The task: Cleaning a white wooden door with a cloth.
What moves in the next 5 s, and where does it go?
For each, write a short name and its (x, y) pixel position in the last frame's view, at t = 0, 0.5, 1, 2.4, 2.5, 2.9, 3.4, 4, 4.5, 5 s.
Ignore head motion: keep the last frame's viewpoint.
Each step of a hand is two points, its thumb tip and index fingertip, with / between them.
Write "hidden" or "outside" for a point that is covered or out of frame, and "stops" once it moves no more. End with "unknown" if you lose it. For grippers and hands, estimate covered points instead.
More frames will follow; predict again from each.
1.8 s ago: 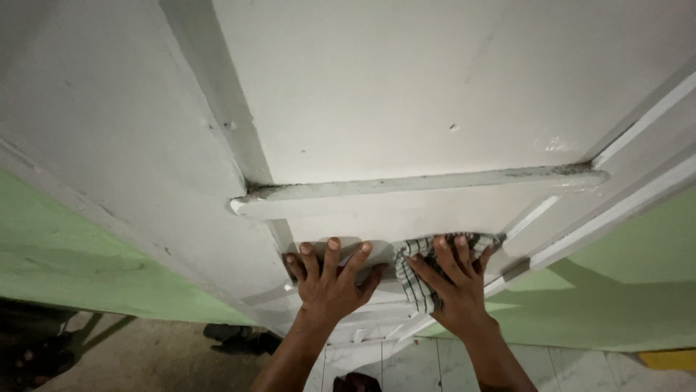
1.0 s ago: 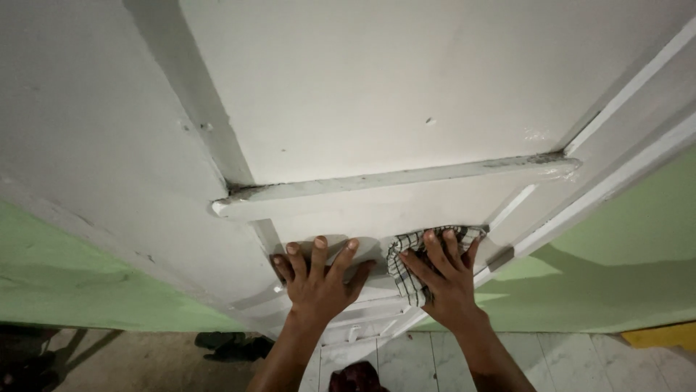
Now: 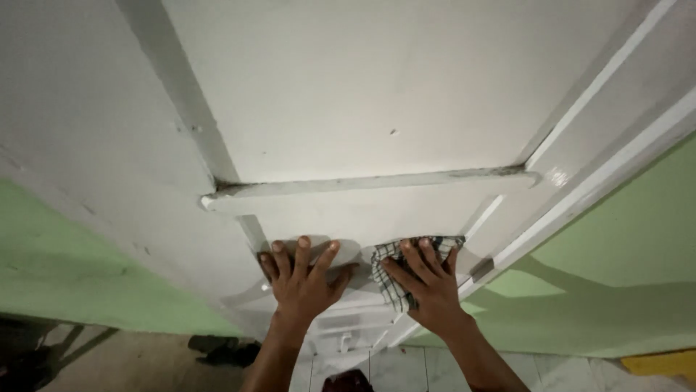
left hand: (351, 267)/(335, 240) (356, 269)/(336, 241) (351, 272)/(334, 246) (361, 284)/(338, 250) stops
right hand: (407, 290)/(384, 263) (415, 291)/(395, 269) (408, 284)/(387, 261) (385, 276)/(380, 257) (388, 277)/(384, 258) (379, 270)/(377, 250) (381, 271)/(379, 251) (386, 266)/(378, 249) (390, 274)/(386, 256) (382, 282)/(384, 257)

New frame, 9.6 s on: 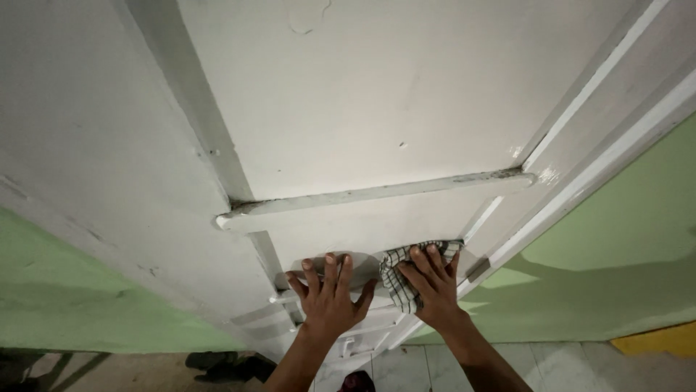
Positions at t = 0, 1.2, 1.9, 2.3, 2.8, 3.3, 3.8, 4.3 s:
right hand: (397, 283)/(400, 263) (422, 273)/(405, 263) (406, 281)/(402, 265) (400, 278)/(397, 262) (405, 276)/(399, 261) (415, 277)/(405, 266) (415, 275)/(403, 263) (406, 275)/(399, 260)

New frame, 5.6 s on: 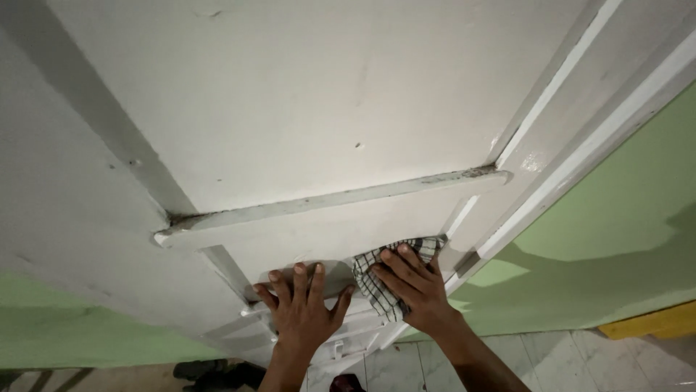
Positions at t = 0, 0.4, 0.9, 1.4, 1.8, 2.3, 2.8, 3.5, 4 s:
right hand: (392, 281)/(377, 267) (392, 287)/(380, 271) (383, 295)/(378, 271) (386, 286)/(377, 265) (386, 286)/(378, 267) (378, 301)/(377, 273) (380, 293)/(377, 269) (388, 292)/(381, 269) (368, 291)/(372, 261)

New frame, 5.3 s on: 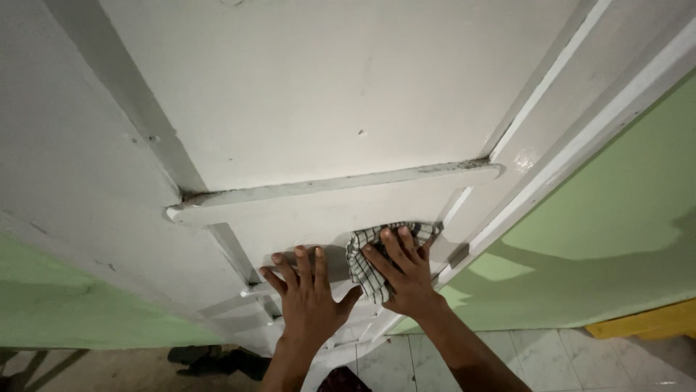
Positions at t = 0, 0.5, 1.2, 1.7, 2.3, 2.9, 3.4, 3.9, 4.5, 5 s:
right hand: (366, 277)/(364, 247) (372, 276)/(370, 247) (377, 280)/(367, 244) (379, 282)/(378, 257) (383, 264)/(380, 251) (374, 270)/(379, 250) (378, 268)/(380, 249) (376, 265)/(376, 245) (378, 263)/(375, 244) (372, 265)/(374, 244)

